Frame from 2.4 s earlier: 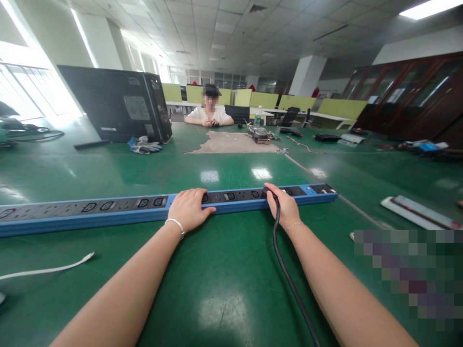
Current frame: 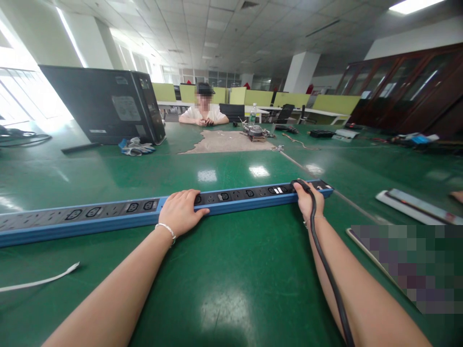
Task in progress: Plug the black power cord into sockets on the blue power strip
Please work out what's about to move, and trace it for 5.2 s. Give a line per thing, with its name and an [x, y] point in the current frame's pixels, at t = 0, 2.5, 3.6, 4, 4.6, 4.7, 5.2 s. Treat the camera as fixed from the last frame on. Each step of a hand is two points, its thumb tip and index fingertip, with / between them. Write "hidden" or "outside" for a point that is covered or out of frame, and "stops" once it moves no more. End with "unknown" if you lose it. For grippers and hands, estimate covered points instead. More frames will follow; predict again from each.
black power cord: [320, 253] [331, 260] [340, 256] [343, 254] [330, 256] stops
right hand: [296, 184]/[298, 181] [307, 185]/[308, 184] unknown

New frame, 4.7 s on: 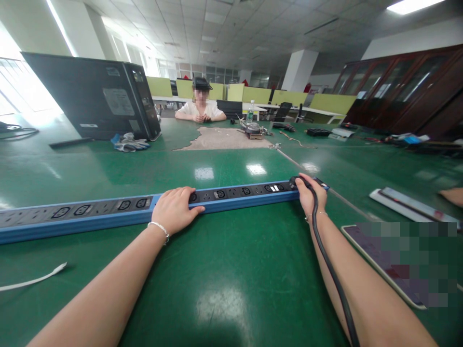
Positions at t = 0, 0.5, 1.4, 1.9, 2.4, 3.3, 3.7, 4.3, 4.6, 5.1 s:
black power cord: [323, 253] [321, 252] [321, 257] [317, 255] [319, 254] [304, 250] [295, 255] [284, 256] [276, 256] [276, 255]
right hand: [298, 180]/[299, 175] [296, 181]/[297, 175] [293, 184]/[294, 181] [295, 185]/[295, 183] [296, 182]/[294, 181] [276, 179]/[274, 174] [262, 183]/[261, 177] [259, 186]/[259, 180] [261, 190]/[260, 181] [260, 191]/[258, 182]

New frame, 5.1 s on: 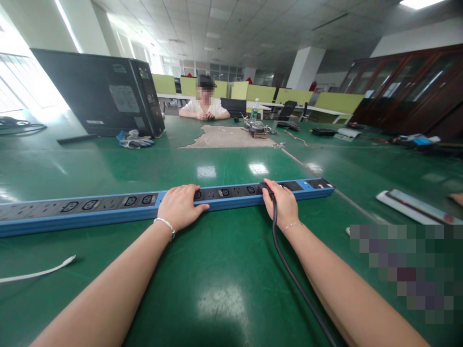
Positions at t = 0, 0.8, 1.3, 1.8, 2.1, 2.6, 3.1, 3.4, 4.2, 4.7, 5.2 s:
black power cord: [280, 254] [288, 256] [291, 256] [312, 251] [281, 251] [236, 254] [217, 257] [214, 259] stops
left hand: [207, 204]/[199, 190] [207, 204]/[199, 190] [207, 204]/[200, 190] [207, 204]/[199, 190] [208, 204]/[199, 190] [208, 206]/[200, 190] [203, 202]/[200, 192] [205, 202]/[200, 190] [207, 203]/[200, 190] [207, 205]/[203, 182] [210, 198]/[217, 187]
right hand: [265, 190]/[263, 181] [264, 187]/[262, 183] [264, 186]/[261, 184] [287, 175]/[277, 178] [251, 183]/[249, 178] [213, 185]/[212, 181] [204, 188]/[207, 185] [207, 192]/[209, 187] [207, 192]/[209, 188] [216, 208]/[212, 186] [220, 206]/[220, 187]

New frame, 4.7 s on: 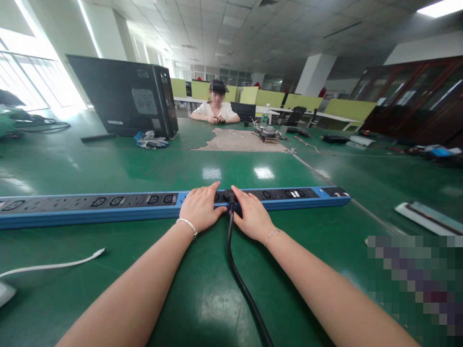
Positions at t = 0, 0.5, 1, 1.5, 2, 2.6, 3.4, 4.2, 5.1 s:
black power cord: [231, 260] [229, 262] [228, 258] [227, 255] [226, 256] [186, 243] [163, 259] [169, 265] [169, 266]
left hand: [224, 208]/[221, 185] [228, 201]/[234, 191] [228, 199]/[235, 193] [230, 200]/[236, 192] [228, 198]/[234, 191] [196, 174]/[193, 164] [189, 194]/[189, 186] [189, 204]/[190, 191] [190, 201]/[188, 189]

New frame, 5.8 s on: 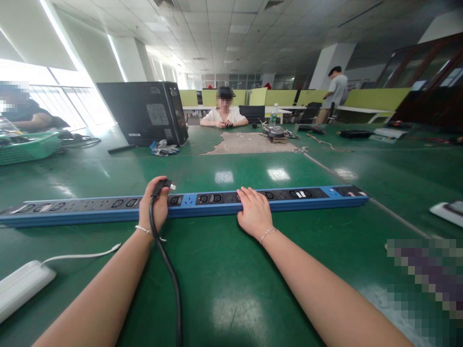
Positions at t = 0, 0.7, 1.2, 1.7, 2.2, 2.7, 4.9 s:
black power cord: [163, 253] [126, 260] [125, 265] [127, 267] [121, 271] [121, 269] hidden
left hand: [169, 188]/[167, 178] [145, 198]/[145, 187] [145, 204]/[148, 193] [143, 189]/[131, 199] [150, 195]/[143, 202] [151, 196]/[143, 203] unknown

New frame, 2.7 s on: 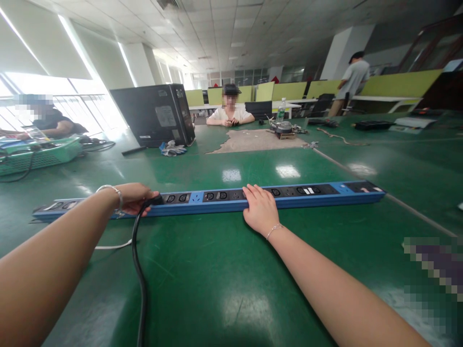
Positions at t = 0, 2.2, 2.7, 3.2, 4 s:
black power cord: [136, 260] hidden [69, 266] [57, 271] [63, 277]

